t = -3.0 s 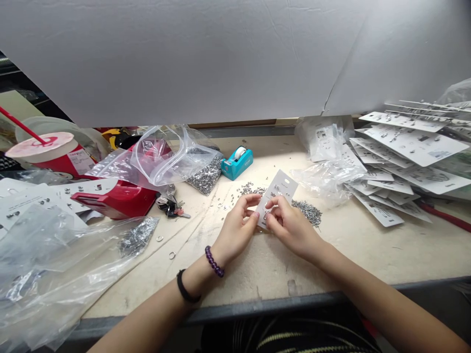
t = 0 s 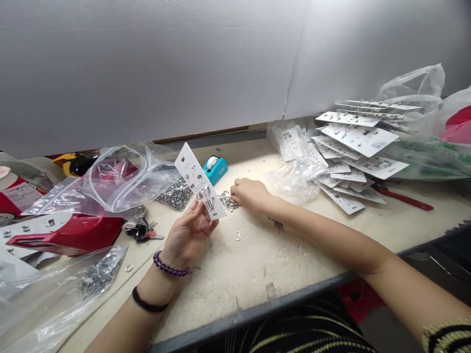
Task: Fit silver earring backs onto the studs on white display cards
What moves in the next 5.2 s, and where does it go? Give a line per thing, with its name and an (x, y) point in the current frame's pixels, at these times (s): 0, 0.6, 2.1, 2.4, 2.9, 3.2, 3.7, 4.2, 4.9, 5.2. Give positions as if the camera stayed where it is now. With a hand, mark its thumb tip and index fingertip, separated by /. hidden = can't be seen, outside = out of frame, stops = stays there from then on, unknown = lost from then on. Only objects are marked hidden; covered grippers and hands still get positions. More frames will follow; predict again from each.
white earring display card: (200, 182) (197, 183) (198, 184) (197, 185) (199, 194) (199, 197) (202, 204) (206, 205) (208, 212) (208, 205)
left hand: (207, 204)/(205, 199) (206, 203)/(202, 200) (203, 204)/(203, 197) (203, 204)/(202, 198) (211, 220)/(209, 208) (215, 223)/(211, 209) (215, 223)/(214, 214) (222, 223)/(217, 218) (224, 227)/(218, 221) (223, 224)/(219, 216)
right hand: (232, 196)/(234, 198) (232, 195)/(228, 196) (230, 194)/(230, 198) (231, 194)/(232, 199) (215, 206)/(215, 211) (215, 215)/(212, 219) (221, 222)/(214, 223) stops

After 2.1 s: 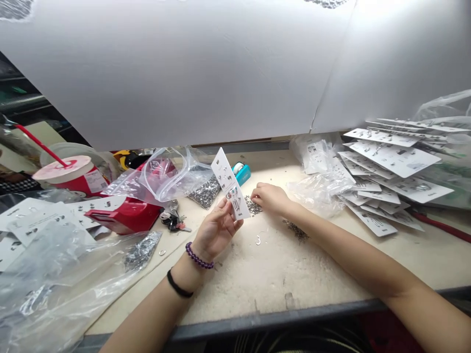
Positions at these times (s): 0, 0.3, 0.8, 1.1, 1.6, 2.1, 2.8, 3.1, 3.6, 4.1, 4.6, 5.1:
white earring display card: (230, 184) (230, 185) (234, 192) (233, 195) (236, 202) (238, 203) (239, 210) (241, 203) (244, 206) (227, 188) (222, 185) (225, 182)
left hand: (233, 202)/(234, 196) (233, 202)/(233, 197) (243, 217)/(240, 206) (245, 220)/(242, 207) (247, 220)/(245, 212) (252, 221)/(246, 216) (254, 225)/(246, 219) (253, 222)/(248, 215) (255, 223)/(251, 218) (237, 206)/(234, 200) (236, 208)/(230, 202) (238, 210)/(233, 198)
right hand: (253, 197)/(252, 202) (254, 198)/(255, 203) (246, 205)/(245, 210) (247, 213)/(244, 216) (252, 220)/(247, 220) (254, 219)/(250, 220) (254, 221)/(250, 223) (251, 220)/(248, 220) (250, 222)/(249, 224) (291, 186)/(288, 189) (289, 193)/(288, 198) (341, 202)/(355, 213)

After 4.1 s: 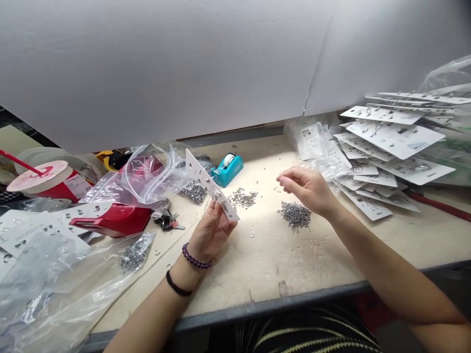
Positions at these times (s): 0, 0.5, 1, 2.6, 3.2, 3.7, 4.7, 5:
white earring display card: (211, 186) (203, 184) (208, 181) (221, 190) (226, 192) (243, 207) (241, 204) (239, 202)
small crumpled clear plastic bag: (318, 169) (318, 169) (318, 169) hidden (308, 189) stops
left hand: (222, 205)/(221, 198) (221, 208)/(215, 201) (224, 210)/(219, 196) (232, 212)/(230, 203) (237, 222)/(232, 214) (247, 234)/(248, 227) (242, 229)/(245, 222) (245, 231)/(242, 224)
right hand: (280, 178)/(278, 181) (279, 185)/(278, 190) (334, 190)/(347, 201) unknown

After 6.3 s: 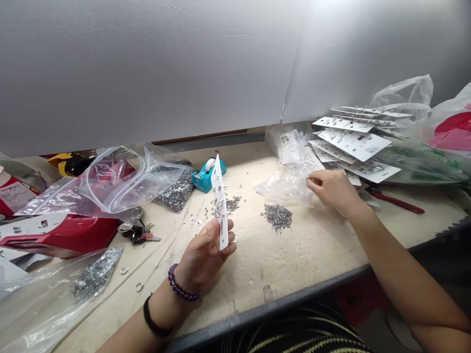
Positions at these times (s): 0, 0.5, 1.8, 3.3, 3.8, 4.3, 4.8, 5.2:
white earring display card: (220, 202) (220, 201) (222, 202) (223, 208) (224, 211) (217, 220) (219, 215) (223, 221)
small crumpled clear plastic bag: (288, 183) (287, 184) (281, 187) (277, 190) stops
left hand: (225, 232)/(221, 224) (226, 231)/(223, 222) (227, 230)/(224, 220) (230, 237)/(232, 230) (225, 233)/(231, 233) (228, 244)/(226, 237) (218, 232)/(227, 240) (225, 246)/(227, 244)
right hand: (310, 180)/(308, 187) (306, 180)/(306, 189) (282, 188)/(286, 190) (238, 231)/(234, 231) (234, 234)/(231, 237) (231, 243)/(227, 243) (233, 244)/(227, 243) (233, 246)/(229, 246)

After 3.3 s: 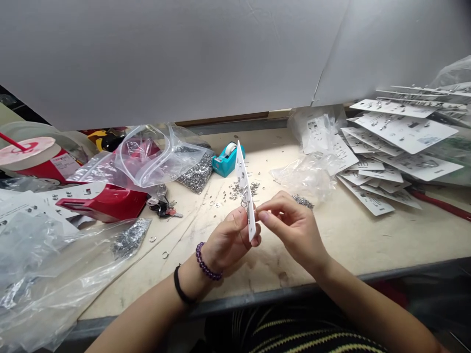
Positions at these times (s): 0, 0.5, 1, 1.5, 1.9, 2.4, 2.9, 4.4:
white earring display card: (246, 191) (247, 194) (239, 202) (243, 198) (246, 204) (253, 210) (278, 240) (252, 252)
left hand: (253, 220)/(254, 214) (248, 215)/(254, 217) (249, 226)/(247, 220) (242, 214)/(249, 222) (249, 228)/(249, 227) (258, 227)/(258, 222) (253, 204)/(252, 189) (250, 224)/(250, 221)
right hand: (261, 216)/(258, 215) (257, 217)/(255, 220) (254, 226)/(251, 226) (256, 228)/(251, 226) (256, 230)/(253, 228) (259, 228)/(257, 236) (283, 222)/(281, 226) (260, 223)/(259, 223)

